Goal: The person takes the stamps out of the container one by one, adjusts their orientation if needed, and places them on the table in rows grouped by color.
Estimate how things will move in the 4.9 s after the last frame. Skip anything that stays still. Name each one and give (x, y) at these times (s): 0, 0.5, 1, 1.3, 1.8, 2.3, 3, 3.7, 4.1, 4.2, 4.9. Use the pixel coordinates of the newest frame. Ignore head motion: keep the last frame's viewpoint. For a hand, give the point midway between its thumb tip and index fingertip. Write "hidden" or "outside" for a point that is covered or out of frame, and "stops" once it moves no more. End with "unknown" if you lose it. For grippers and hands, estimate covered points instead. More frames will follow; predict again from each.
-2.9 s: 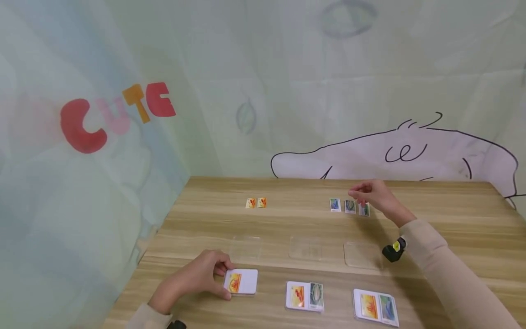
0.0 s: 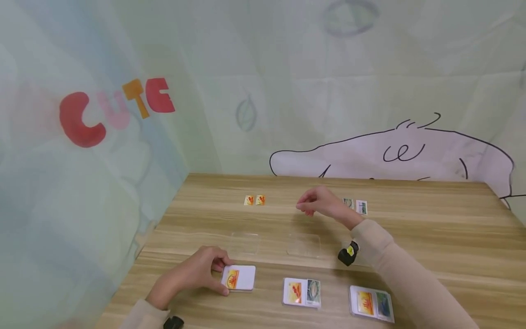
right hand: (288, 205) (278, 208) (267, 214) (260, 219) (251, 227) (240, 237) (232, 250) (228, 261) (228, 263) (228, 264) (225, 268)

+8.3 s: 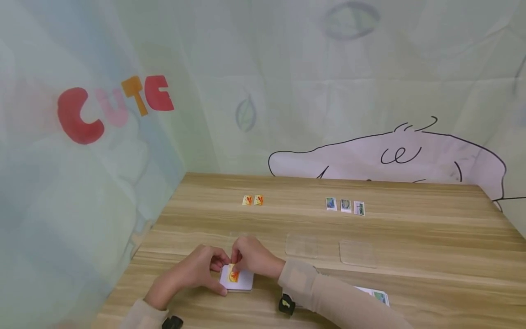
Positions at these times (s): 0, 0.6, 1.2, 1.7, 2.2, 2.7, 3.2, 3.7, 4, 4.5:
orange and yellow stamp: (233, 273) (234, 273) (234, 271) (233, 271) (234, 265) (241, 255) (248, 243) (257, 230) (260, 226) (264, 219)
right hand: (225, 265) (224, 265) (224, 261) (223, 260) (226, 255) (231, 245) (239, 234) (249, 222) (252, 218) (257, 211)

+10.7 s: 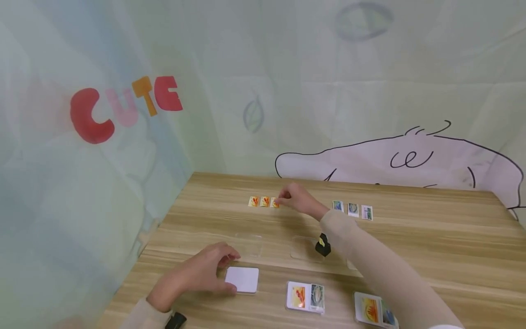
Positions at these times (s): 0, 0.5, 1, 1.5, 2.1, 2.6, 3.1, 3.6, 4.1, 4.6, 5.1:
left hand: (229, 272) (249, 272) (263, 277) (271, 282) (275, 286) (276, 287) (281, 290) stops
right hand: (268, 201) (271, 211) (279, 221) (286, 232) (296, 252) (296, 257) (296, 259) (300, 271) stops

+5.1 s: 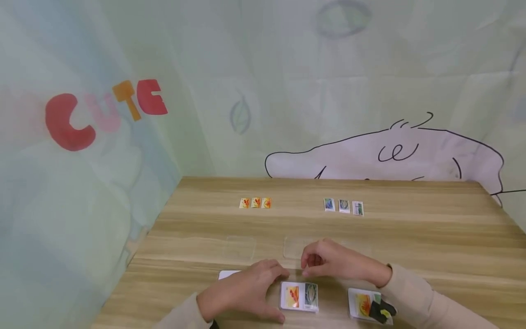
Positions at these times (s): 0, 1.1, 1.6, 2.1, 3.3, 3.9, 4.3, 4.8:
right hand: (292, 271) (292, 279) (295, 280) (296, 282) (294, 286) stops

